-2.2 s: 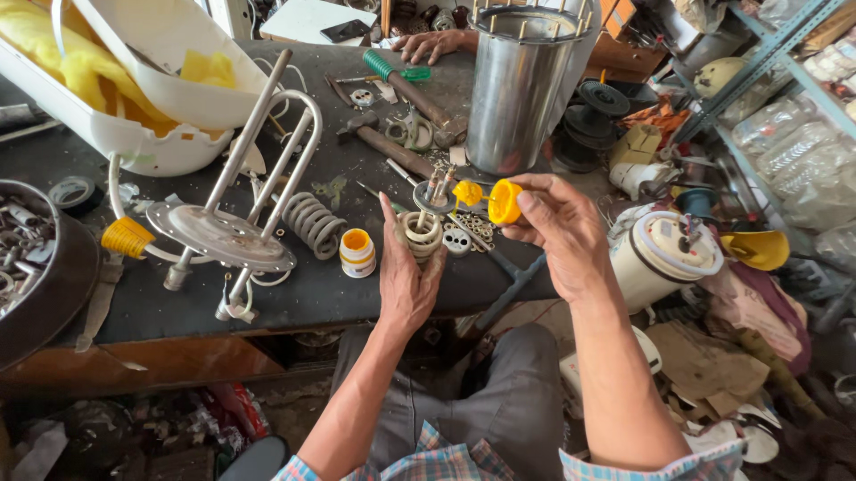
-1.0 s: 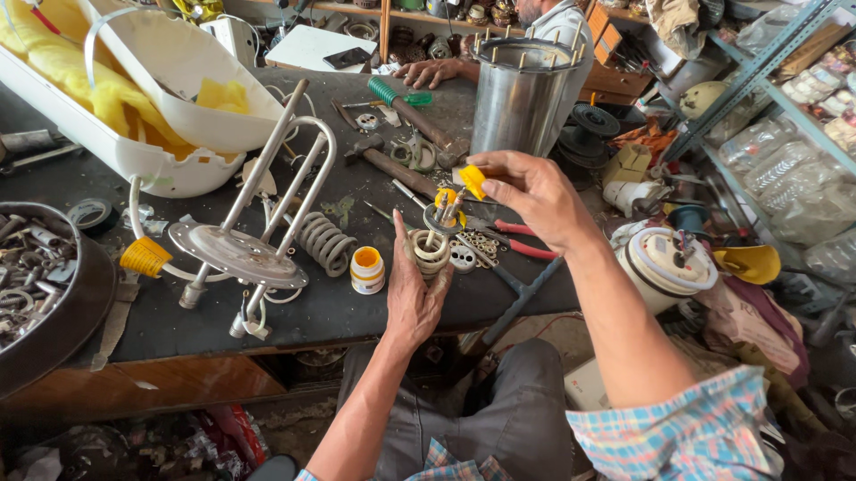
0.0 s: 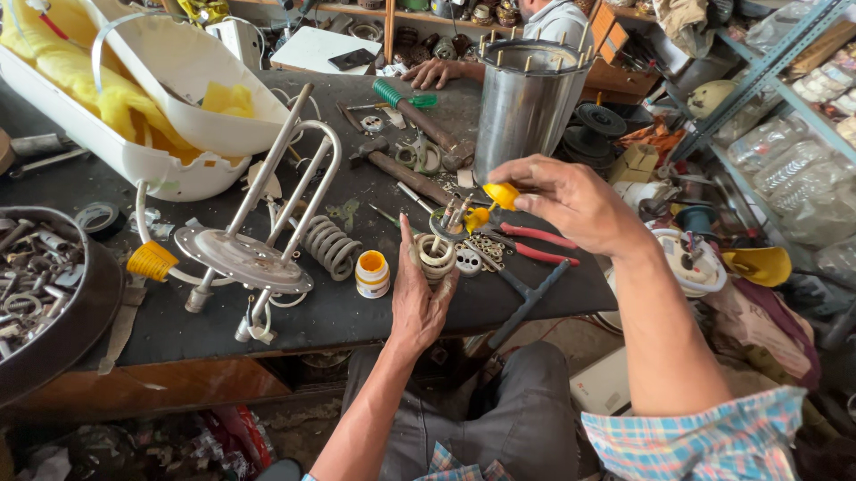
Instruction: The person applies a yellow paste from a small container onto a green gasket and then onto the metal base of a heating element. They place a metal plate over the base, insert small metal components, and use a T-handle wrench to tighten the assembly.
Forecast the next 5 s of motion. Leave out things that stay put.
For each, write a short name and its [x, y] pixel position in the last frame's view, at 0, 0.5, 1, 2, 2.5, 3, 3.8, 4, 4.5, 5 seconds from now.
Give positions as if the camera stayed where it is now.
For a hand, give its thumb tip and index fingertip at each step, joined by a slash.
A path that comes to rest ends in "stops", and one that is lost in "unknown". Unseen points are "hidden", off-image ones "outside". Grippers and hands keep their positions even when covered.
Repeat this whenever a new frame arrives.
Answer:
yellow cap with dauber: [500, 196] [486, 214] [468, 228] [474, 186] [442, 186] [438, 202] [481, 258] [492, 256] [492, 247] [502, 240]
left hand: [453, 272]/[397, 217] [455, 272]/[397, 217] [455, 269]/[398, 217] [454, 272]/[403, 215] [467, 270]/[417, 211] stops
right hand: [516, 206]/[493, 178] [497, 223]/[482, 191] [470, 249]/[469, 209] [487, 200]/[470, 172] [456, 192]/[434, 178] [457, 226]/[417, 203] [503, 275]/[482, 256] [504, 267]/[494, 245] [493, 263]/[497, 226] [502, 263]/[497, 249]

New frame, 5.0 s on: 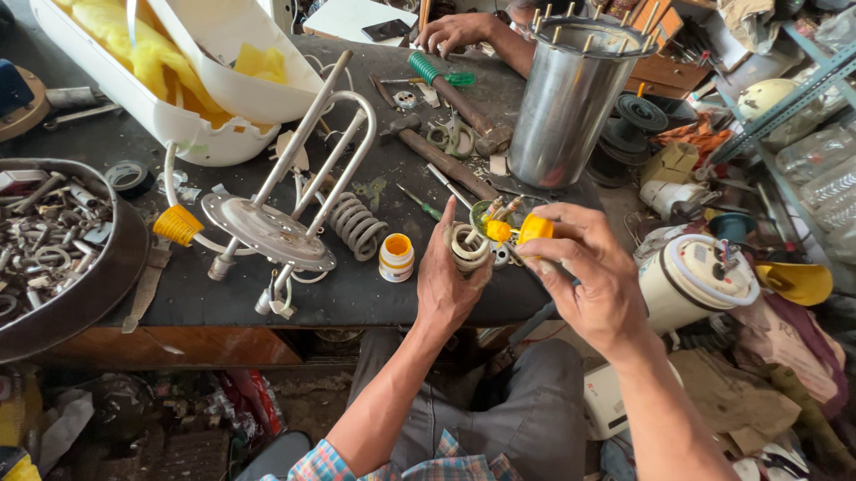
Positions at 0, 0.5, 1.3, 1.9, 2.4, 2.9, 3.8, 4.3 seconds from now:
yellow cap with dauber: [534, 234] [533, 248] [543, 208] [507, 180] [544, 212] [542, 214] [531, 215] [524, 233]
right hand: [531, 259]/[529, 243] [549, 275]/[519, 268] [544, 231]/[543, 217] [513, 191]/[503, 170] [556, 226]/[550, 200] [558, 205]/[537, 196] [549, 208]/[531, 199] [515, 246]/[529, 211]

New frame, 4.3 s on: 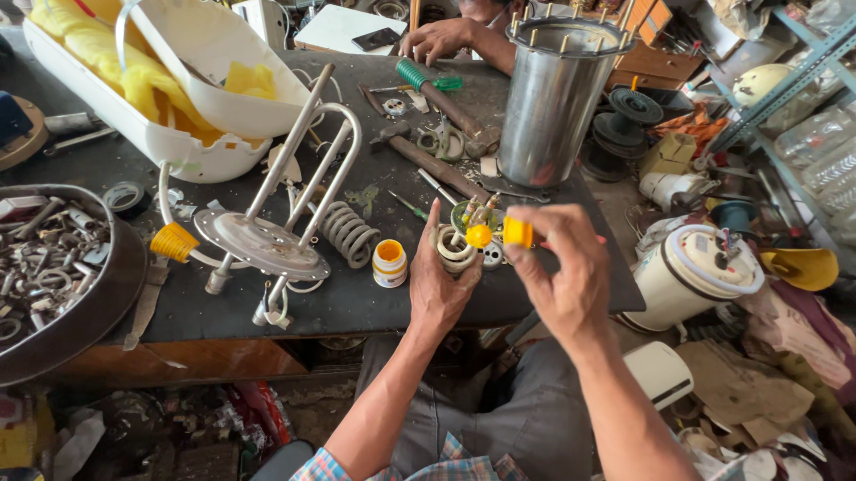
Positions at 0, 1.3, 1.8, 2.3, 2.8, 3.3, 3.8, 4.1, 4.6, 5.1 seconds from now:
yellow cap with dauber: [515, 232] [510, 263] [510, 264] [510, 271] [437, 250] [393, 235] [390, 240] [383, 255] [395, 246] [451, 273]
small white paste jar: [389, 265] [389, 265] [389, 265] [389, 265] [389, 265] [389, 265] [389, 265] [389, 265] [389, 265] [424, 275]
cream coiled heating element with green gasket: [457, 242] [459, 241] [458, 241] [457, 241] [481, 206] [497, 196] [495, 205] [496, 205] [481, 222] [481, 222]
left hand: [481, 262]/[432, 202] [482, 261]/[433, 201] [481, 259]/[432, 201] [479, 257]/[430, 200] [480, 246]/[451, 206] [483, 192]/[452, 174] [499, 184]/[462, 143] [498, 213]/[473, 160] [406, 303]/[368, 269] [418, 293]/[416, 235]
right hand: [506, 245]/[518, 211] [496, 281]/[518, 267] [495, 282]/[525, 262] [497, 287]/[526, 270] [443, 274]/[441, 237] [403, 240]/[383, 216] [409, 242]/[378, 224] [410, 248]/[375, 242] [408, 246]/[383, 231] [458, 285]/[450, 255]

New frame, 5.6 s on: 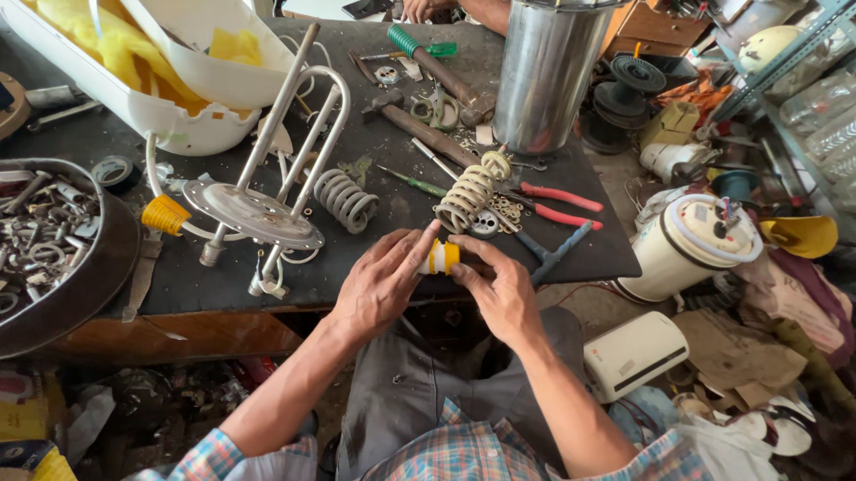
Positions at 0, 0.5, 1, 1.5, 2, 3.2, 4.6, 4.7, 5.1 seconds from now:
yellow cap with dauber: [449, 257] [455, 236] [441, 245] [425, 246] [439, 234] [453, 211] [273, 207] [277, 203] [293, 199]
small white paste jar: [431, 257] [425, 246] [419, 241] [410, 239] [405, 235] [401, 240] hidden hidden hidden
looped heating element on round metal base with cord: [253, 215] [253, 215] [253, 215] [253, 215] [253, 215] [253, 215] [271, 248] stops
left hand: [419, 271]/[433, 222] [421, 271]/[415, 201] [390, 250]/[415, 203] [378, 248]/[408, 206] [403, 259]/[383, 186] [385, 278]/[341, 227] [257, 271]/[203, 217] [258, 271]/[205, 217] [259, 269]/[211, 215]
right hand: [453, 270]/[454, 241] [464, 248]/[453, 216] [444, 258]/[446, 226] [425, 262]/[428, 230] [443, 247]/[439, 211] [469, 204]/[456, 195] [286, 219]/[261, 181] [285, 218]/[271, 181] [302, 206]/[318, 194]

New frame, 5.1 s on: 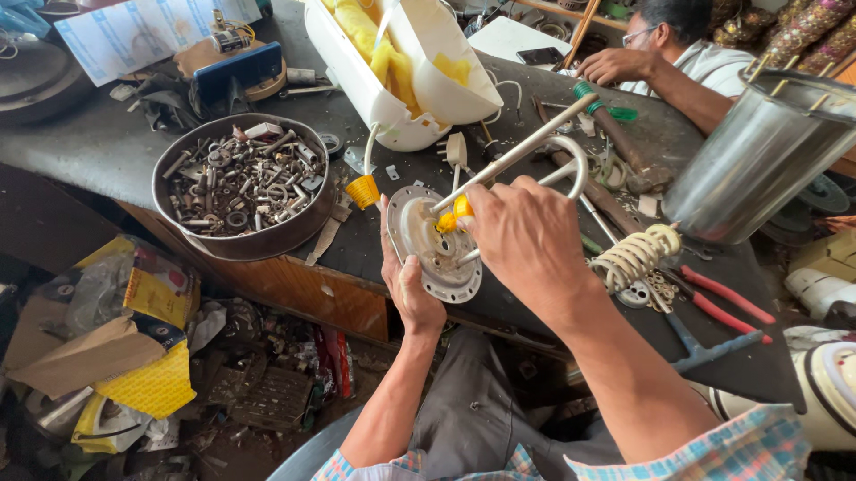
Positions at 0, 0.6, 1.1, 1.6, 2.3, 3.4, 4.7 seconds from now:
yellow cap with dauber: [461, 208] [460, 216] [463, 214] [469, 227] [463, 222] [462, 232] [457, 226]
right hand: [466, 217]/[485, 211] [459, 232]/[473, 211] [462, 229]/[467, 194] [475, 228]/[469, 201] [467, 237]/[462, 201] stops

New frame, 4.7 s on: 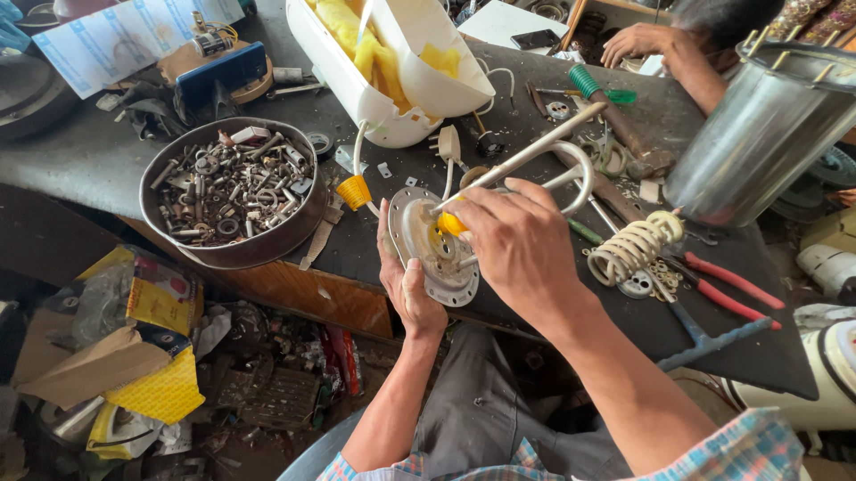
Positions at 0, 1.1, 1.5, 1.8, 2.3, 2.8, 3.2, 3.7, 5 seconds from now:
yellow cap with dauber: [452, 223] [451, 222] [458, 221] [455, 224] [469, 245] [458, 226] [462, 240] [530, 208] [534, 258]
cream coiled heating element with green gasket: [633, 247] [633, 247] [633, 247] [633, 247] [633, 247] [633, 247] [633, 247] [633, 247] [614, 244]
left hand: [414, 258]/[385, 201] [411, 260]/[385, 200] [413, 260]/[385, 202] [413, 262]/[384, 202] [416, 259]/[386, 202] [413, 259]/[384, 201] [415, 260]/[384, 202] [414, 260]/[382, 202] [398, 247]/[387, 201]
right hand: [465, 228]/[452, 200] [462, 237]/[447, 203] [468, 241]/[454, 206] [464, 245]/[453, 210] [480, 256]/[464, 223] [464, 235]/[456, 207] [470, 252]/[456, 220] [537, 233]/[540, 186] [576, 257]/[624, 218]

